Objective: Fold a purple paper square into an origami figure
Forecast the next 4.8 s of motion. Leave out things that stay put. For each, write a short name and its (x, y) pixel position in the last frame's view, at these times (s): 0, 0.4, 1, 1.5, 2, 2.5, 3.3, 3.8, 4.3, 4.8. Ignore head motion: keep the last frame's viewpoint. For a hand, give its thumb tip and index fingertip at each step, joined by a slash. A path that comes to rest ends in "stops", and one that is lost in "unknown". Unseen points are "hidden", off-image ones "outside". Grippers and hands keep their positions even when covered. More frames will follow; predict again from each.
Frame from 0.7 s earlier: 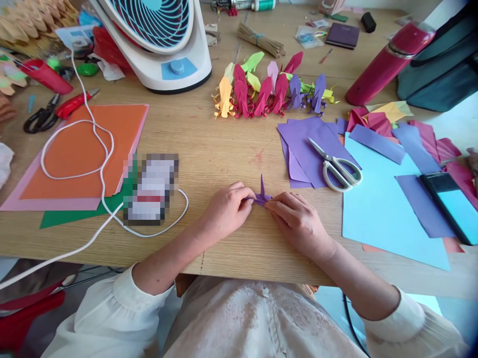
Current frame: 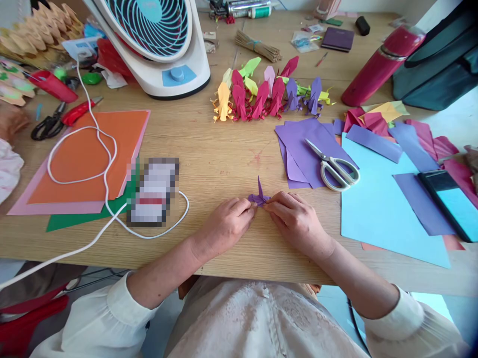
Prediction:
purple origami figure: (259, 199) (259, 198) (262, 200) (263, 194) (273, 175) (276, 183) (277, 184) (279, 181) (281, 176) (277, 180)
left hand: (254, 216)/(257, 211) (249, 217)/(260, 206) (257, 212)/(260, 210) (260, 199)/(260, 192) (273, 179)/(273, 180) (272, 187)/(268, 189) (272, 185)/(267, 192) (270, 177)/(269, 187) (269, 177)/(270, 174) (270, 175)/(264, 185)
right hand: (271, 207)/(265, 213) (272, 209)/(261, 208) (274, 200)/(270, 195) (265, 200)/(272, 200) (272, 180)/(272, 185) (273, 187)/(273, 191) (273, 188)/(276, 193) (277, 182)/(280, 191) unknown

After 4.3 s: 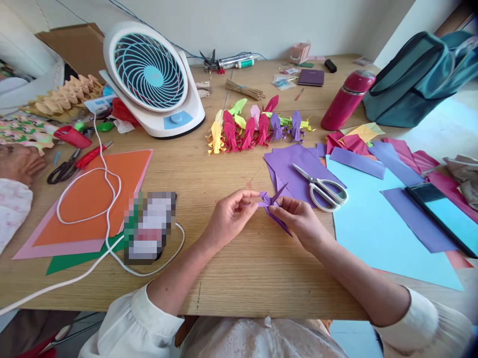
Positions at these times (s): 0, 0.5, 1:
left hand: (258, 206)/(261, 202) (259, 204)/(255, 214) (259, 210)/(259, 212)

